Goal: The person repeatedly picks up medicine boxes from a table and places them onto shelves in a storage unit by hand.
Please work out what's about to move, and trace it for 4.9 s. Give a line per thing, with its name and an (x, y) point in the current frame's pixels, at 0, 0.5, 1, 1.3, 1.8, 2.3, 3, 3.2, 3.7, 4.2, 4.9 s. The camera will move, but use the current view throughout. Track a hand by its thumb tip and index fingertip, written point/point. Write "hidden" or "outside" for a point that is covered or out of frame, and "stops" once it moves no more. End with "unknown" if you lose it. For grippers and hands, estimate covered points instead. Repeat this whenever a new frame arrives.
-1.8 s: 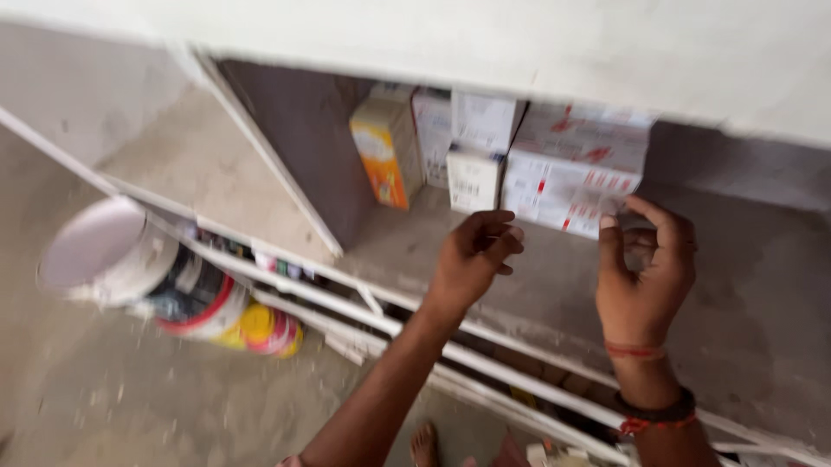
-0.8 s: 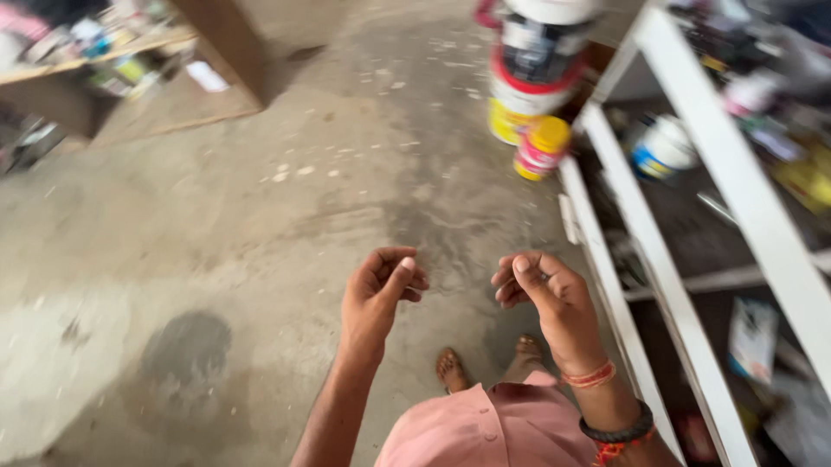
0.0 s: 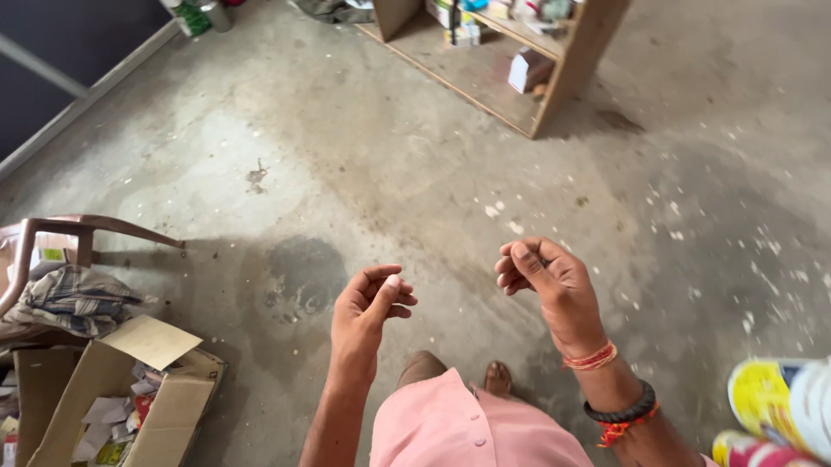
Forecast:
left hand: (393, 281)/(399, 271) (346, 45)/(354, 46) outside outside outside outside outside outside outside outside outside
right hand: (521, 249)/(504, 254) (443, 11)/(433, 27) outside outside outside outside outside outside outside outside outside

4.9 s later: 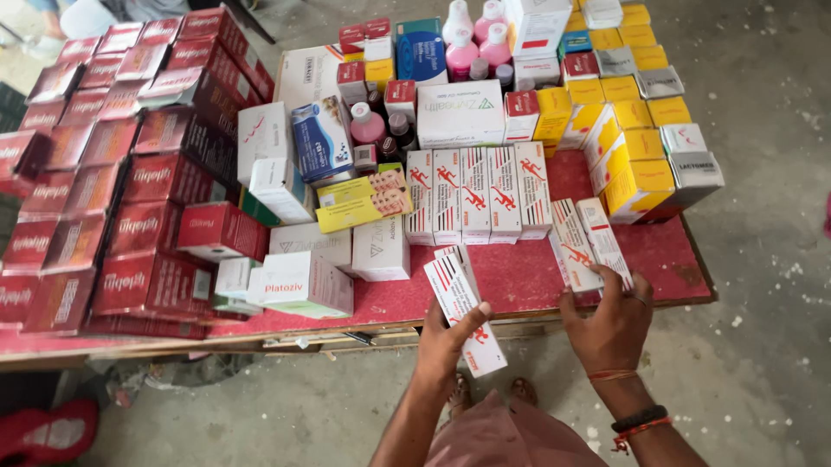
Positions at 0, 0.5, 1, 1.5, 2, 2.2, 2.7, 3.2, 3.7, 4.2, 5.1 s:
white medicine box with red runner logo: (465, 315) (530, 354) outside outside hidden hidden hidden hidden hidden hidden hidden
white medicine box with red runner logo: (470, 282) (540, 313) outside outside hidden hidden hidden hidden hidden hidden hidden
white medicine box with red runner logo: (573, 246) (629, 333) outside outside hidden hidden hidden hidden hidden hidden hidden
white medicine box with red runner logo: (604, 240) (664, 339) outside outside hidden hidden hidden hidden hidden hidden hidden
left hand: (483, 309)/(466, 293) (545, 344)/(537, 332) outside outside unknown
right hand: (566, 292)/(597, 267) (639, 385)/(661, 370) outside outside unknown

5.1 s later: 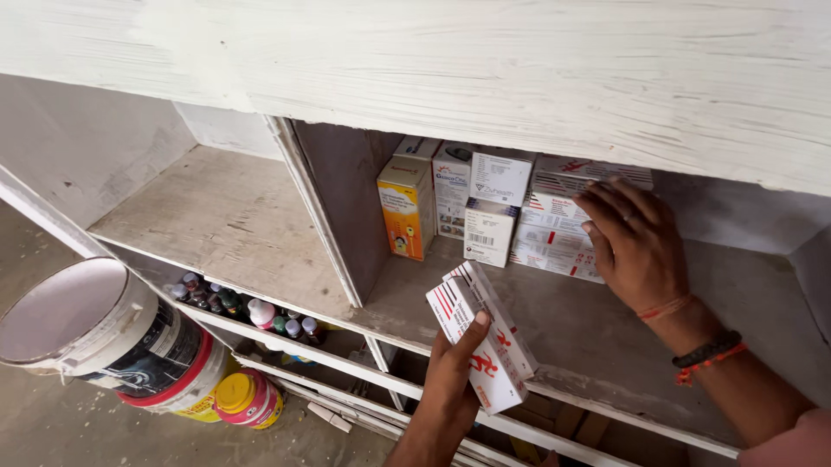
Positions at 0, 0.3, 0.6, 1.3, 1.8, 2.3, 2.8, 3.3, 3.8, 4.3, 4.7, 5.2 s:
white medicine box with red runner logo: (474, 345) (472, 348) (473, 350) (490, 353) (482, 368) (486, 347) (643, 204) (577, 181) (537, 175) hidden hidden hidden
white medicine box with red runner logo: (571, 201) (566, 201) (590, 212) (590, 212) (590, 212) (590, 212) (590, 212) (590, 212) (590, 212) hidden hidden hidden
left hand: (483, 316)/(482, 310) (480, 322)/(476, 319) (483, 326)/(485, 312) (496, 324)/(503, 311) (484, 339)/(490, 330) (453, 321)/(480, 312) (476, 323)/(504, 301) (480, 337)/(494, 323) (397, 395)/(410, 380) outside outside outside
right hand: (594, 224)/(584, 193) (596, 218)/(577, 195) (580, 245)/(594, 209) (656, 183)/(675, 159) (635, 145)/(644, 129) (522, 319)/(522, 284) (643, 211)/(661, 194) (594, 177)/(609, 158) (505, 349)/(490, 356) outside outside outside

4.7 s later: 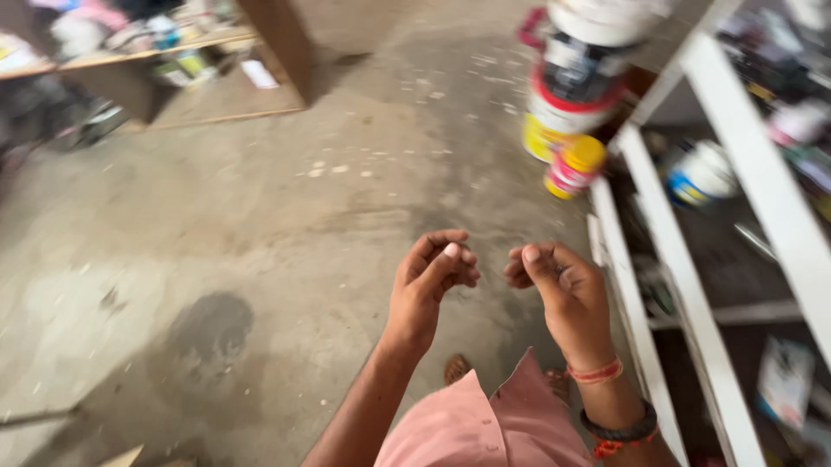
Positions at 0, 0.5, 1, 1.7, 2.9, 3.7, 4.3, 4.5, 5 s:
white medicine box with red runner logo: hidden hidden hidden hidden outside outside outside outside (85, 4)
white medicine box with red runner logo: hidden hidden hidden hidden hidden outside outside outside (107, 4)
left hand: (451, 249)/(462, 238) (196, 225)/(208, 213) (55, 153)/(69, 146) outside outside outside outside outside outside/(137, 28)
right hand: (532, 253)/(514, 260) (263, 184)/(266, 195) (109, 100)/(120, 114) outside outside outside outside outside (56, 17)/(59, 15)

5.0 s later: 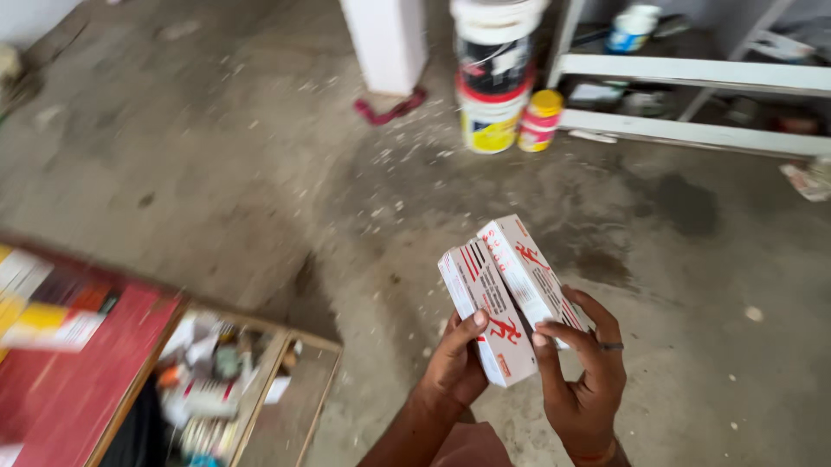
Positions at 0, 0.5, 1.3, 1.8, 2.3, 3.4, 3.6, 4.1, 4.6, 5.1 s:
white medicine box with red runner logo: (532, 279) (747, 76) outside outside outside outside stops
white medicine box with red runner logo: (496, 311) (673, 121) outside outside outside outside outside outside outside outside
white medicine box with red runner logo: (467, 309) (632, 121) outside outside outside outside outside outside outside outside
left hand: (482, 314)/(500, 287) (657, 122)/(673, 126) outside outside outside outside outside outside outside outside
right hand: (538, 338)/(542, 326) (716, 149)/(764, 114) outside outside outside outside outside outside outside outside

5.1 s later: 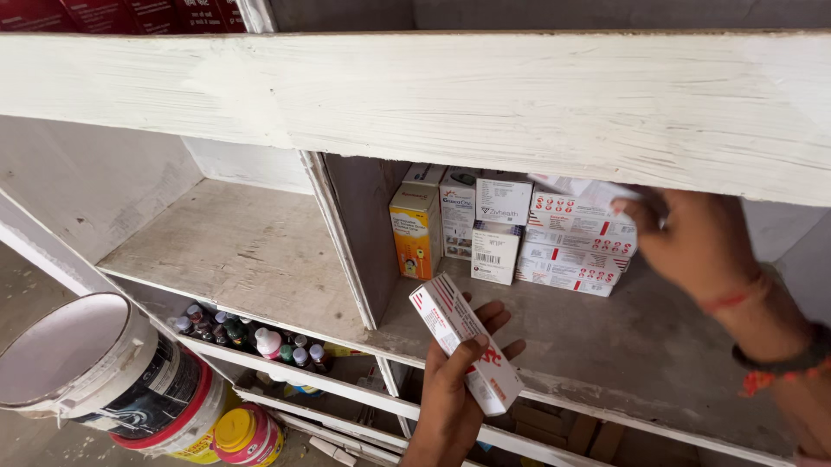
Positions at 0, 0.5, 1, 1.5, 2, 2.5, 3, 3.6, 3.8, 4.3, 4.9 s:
white medicine box with red runner logo: (465, 344) (464, 349) (461, 316) (578, 174) (568, 188) hidden hidden hidden hidden hidden hidden
left hand: (481, 342)/(465, 298) (479, 346)/(464, 305) (460, 319)/(477, 284) (481, 333)/(486, 303) (434, 376)/(449, 359) outside outside outside outside unknown
right hand: (616, 211)/(613, 180) (627, 142)/(627, 129) (492, 358)/(475, 296) (607, 180)/(610, 167) (567, 262)/(593, 246) (404, 442)/(398, 448) outside outside outside outside unknown

